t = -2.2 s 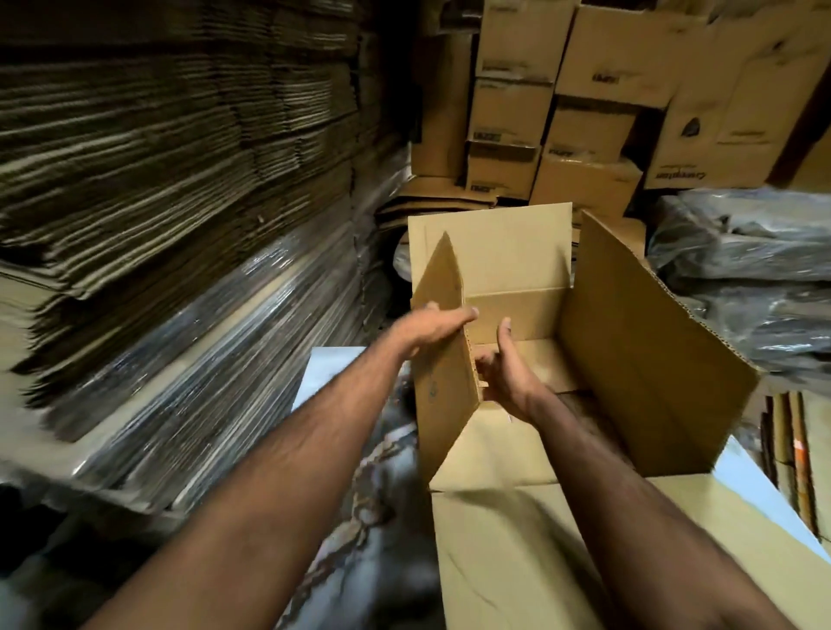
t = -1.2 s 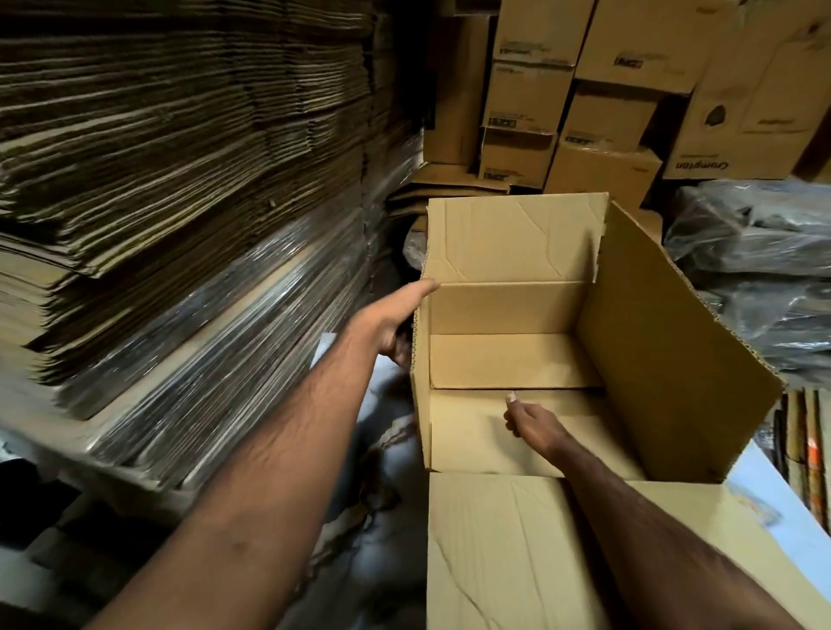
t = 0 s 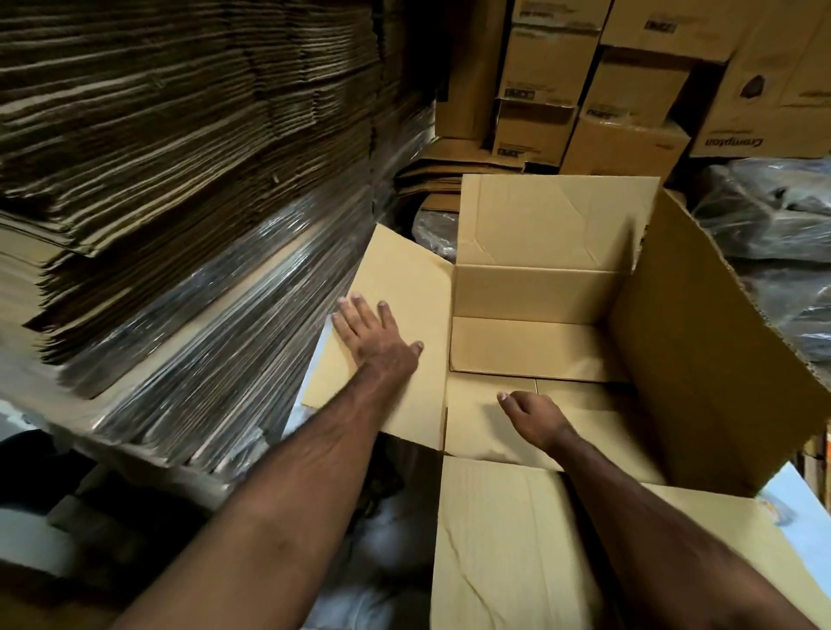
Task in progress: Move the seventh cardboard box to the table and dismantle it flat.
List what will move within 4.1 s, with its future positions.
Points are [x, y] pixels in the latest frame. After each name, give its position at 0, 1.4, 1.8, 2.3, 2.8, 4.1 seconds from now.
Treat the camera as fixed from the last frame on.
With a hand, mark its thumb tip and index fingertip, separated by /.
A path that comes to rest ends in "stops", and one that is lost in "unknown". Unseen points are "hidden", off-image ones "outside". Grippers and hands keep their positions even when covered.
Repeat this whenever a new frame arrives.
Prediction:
brown Flipkart cardboard box: [565, 383] [655, 295] [653, 293] [665, 281] [618, 265] [619, 250]
left hand: [419, 338]/[374, 301] [490, 281]/[488, 258] [483, 275]/[483, 255] [495, 253]/[494, 244] [466, 267]/[463, 253] [479, 231]/[467, 222]
right hand: [502, 394]/[520, 422] [533, 375]/[554, 335] [538, 369]/[560, 365] [576, 286]/[584, 256] [558, 324]/[555, 296] [551, 217]/[557, 174]

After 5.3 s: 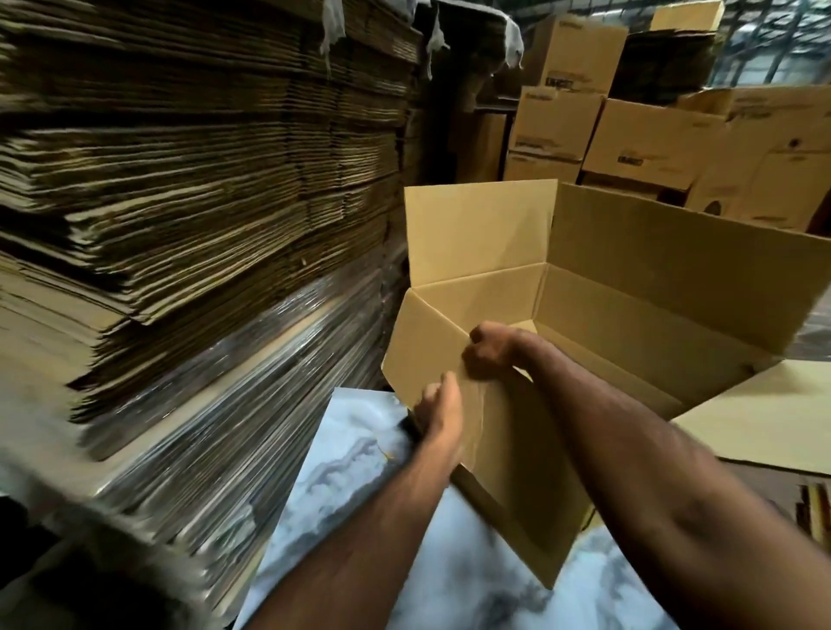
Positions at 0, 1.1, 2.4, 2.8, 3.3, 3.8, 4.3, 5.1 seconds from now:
brown Flipkart cardboard box: [565, 370] [608, 444] [642, 423] [583, 346] [523, 322] [515, 351] [528, 375] [522, 448]
left hand: [450, 372]/[458, 388] [446, 361]/[439, 374] [461, 330]/[479, 332] [472, 275]/[484, 282] [485, 258]/[496, 264] [535, 274]/[536, 277] [449, 361]/[448, 358] [507, 464]/[520, 501]
right hand: [466, 360]/[475, 361] [410, 416]/[455, 394] [541, 320]/[549, 268] [559, 231]/[554, 194] [566, 224]/[593, 178] [559, 262]/[549, 236] [637, 341]/[623, 326] [616, 496]/[617, 482]

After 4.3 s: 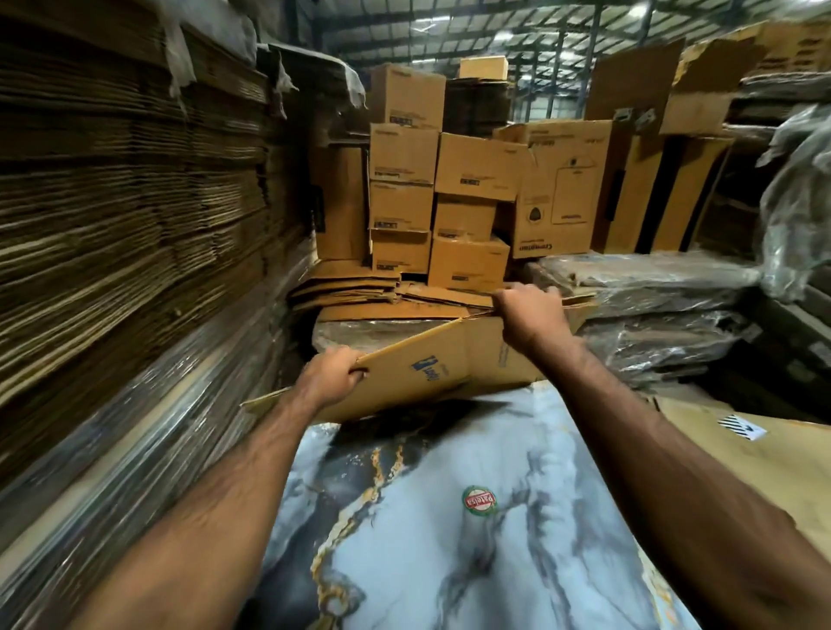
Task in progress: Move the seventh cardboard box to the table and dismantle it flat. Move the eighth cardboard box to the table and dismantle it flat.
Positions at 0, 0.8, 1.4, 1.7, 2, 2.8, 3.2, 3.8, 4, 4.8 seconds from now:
brown Flipkart cardboard box: [435, 364] [445, 423] [489, 403] [550, 347] [646, 311] [809, 468] [829, 497] outside [808, 517] [808, 517]
left hand: [364, 371]/[362, 369] [435, 445]/[452, 475] [539, 437]/[543, 433] [632, 376]/[639, 375] [729, 336]/[740, 334] [777, 469]/[782, 470] [790, 527]/[793, 528] [830, 558]/[830, 558] [766, 561]/[761, 559] unknown
right hand: [507, 317]/[495, 307] [521, 444]/[519, 434] [653, 435]/[620, 412] [755, 402]/[734, 368] outside outside outside outside [811, 576]/[783, 531] unknown

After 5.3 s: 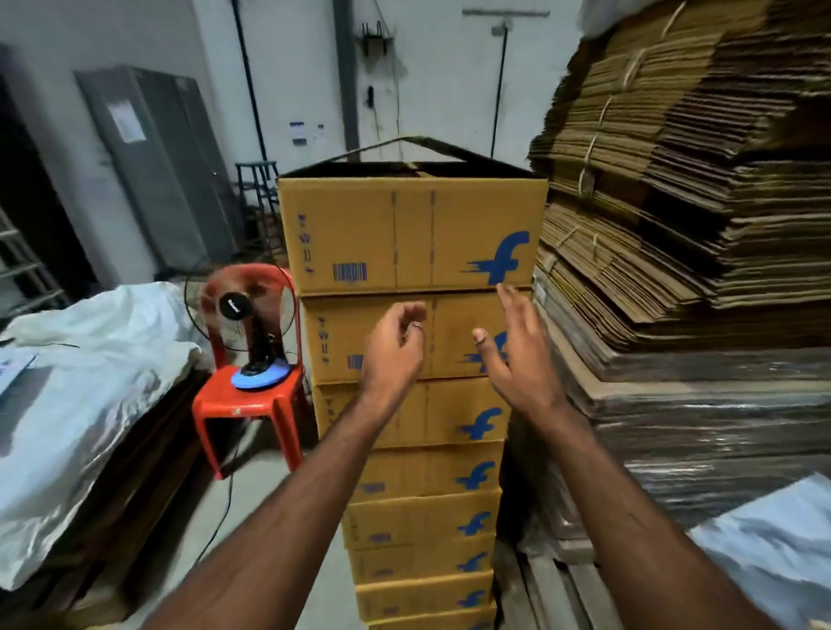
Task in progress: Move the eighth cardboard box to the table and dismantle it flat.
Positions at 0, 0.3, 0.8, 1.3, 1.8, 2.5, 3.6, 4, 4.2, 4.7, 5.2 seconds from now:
brown Flipkart cardboard box: [413, 227] [413, 227] [409, 223] [401, 170] [634, 209] outside outside outside outside outside outside
left hand: [416, 322]/[426, 305] [363, 259]/[358, 232] [334, 235]/[279, 225] [307, 191]/[262, 185] [457, 208]/[427, 200] outside outside outside outside outside outside
right hand: [479, 325]/[503, 283] [492, 260]/[530, 225] [504, 213]/[536, 214] [545, 139]/[581, 147] outside unknown

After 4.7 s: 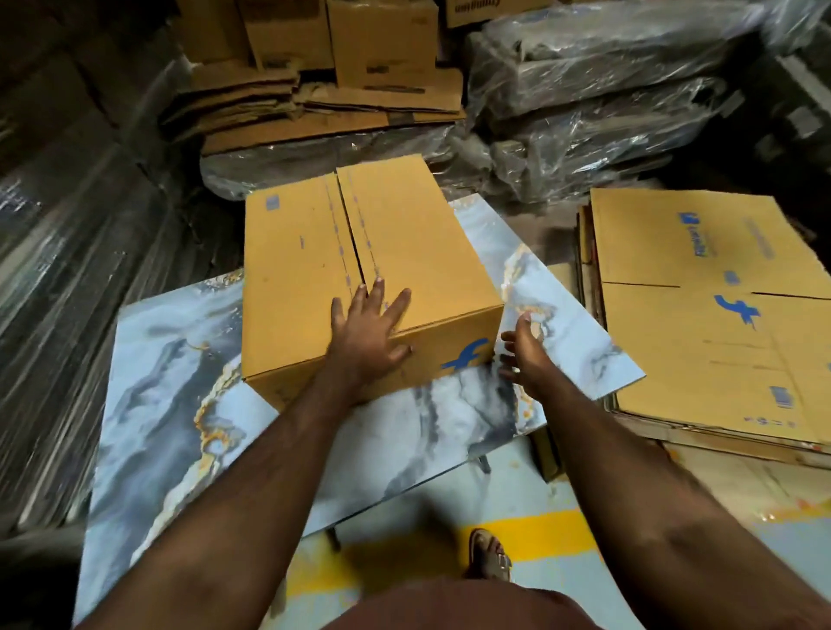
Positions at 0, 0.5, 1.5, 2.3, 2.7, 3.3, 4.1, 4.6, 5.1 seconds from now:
brown Flipkart cardboard box: [367, 286] [358, 285] [321, 242] [353, 255] [362, 267] [356, 266] [375, 255] [377, 253] [361, 239]
left hand: [416, 345]/[405, 287] [397, 343]/[387, 294] [324, 273]/[290, 229] [305, 351]/[359, 347] [327, 339]/[367, 346] [328, 268]/[325, 276] [370, 274]/[326, 238] [318, 212]/[291, 228] [276, 187]/[258, 210]
right hand: [525, 314]/[496, 339] [502, 308]/[476, 340] [472, 214]/[440, 226] [291, 289]/[296, 271] [367, 284]/[351, 298] [416, 256]/[399, 255] [393, 223]/[387, 225] [348, 250]/[363, 245] [330, 202]/[344, 199]

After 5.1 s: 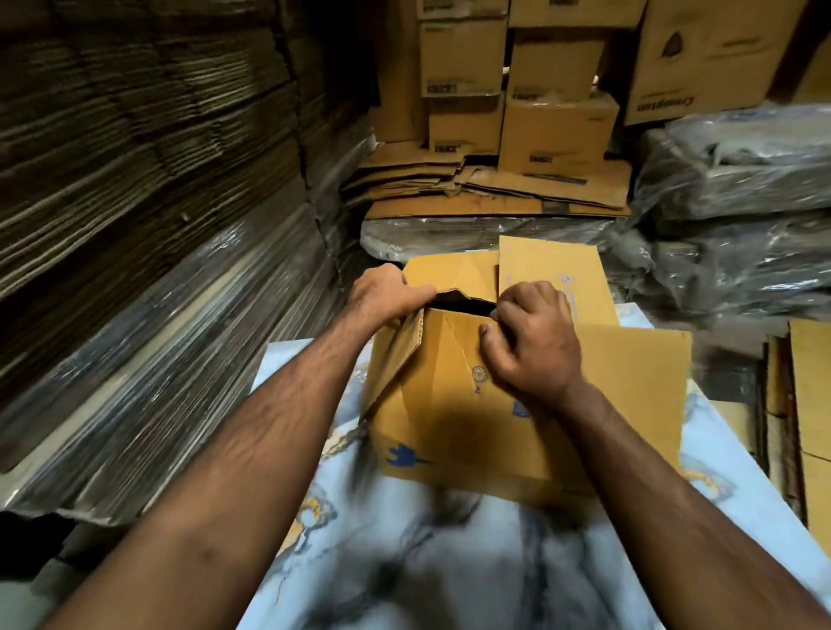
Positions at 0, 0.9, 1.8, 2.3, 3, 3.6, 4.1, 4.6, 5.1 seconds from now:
brown Flipkart cardboard box: [506, 364] [476, 425] [470, 428] [489, 437] [502, 394] [546, 401] [521, 383] [516, 353] [515, 354]
left hand: [432, 292]/[409, 307] [450, 313]/[409, 304] [440, 519]/[434, 422] [455, 495]/[437, 423] [471, 433]/[450, 386] [499, 410]/[473, 362] [457, 350]/[425, 322] [442, 321]/[405, 294] [438, 319]/[405, 290]
right hand: [485, 324]/[499, 320] [454, 496]/[486, 497] outside/[462, 613] [478, 541]/[486, 510] [449, 336]/[482, 308] [618, 390]/[644, 340] [527, 375]/[513, 319] [483, 267]/[490, 221] [469, 276]/[491, 252]

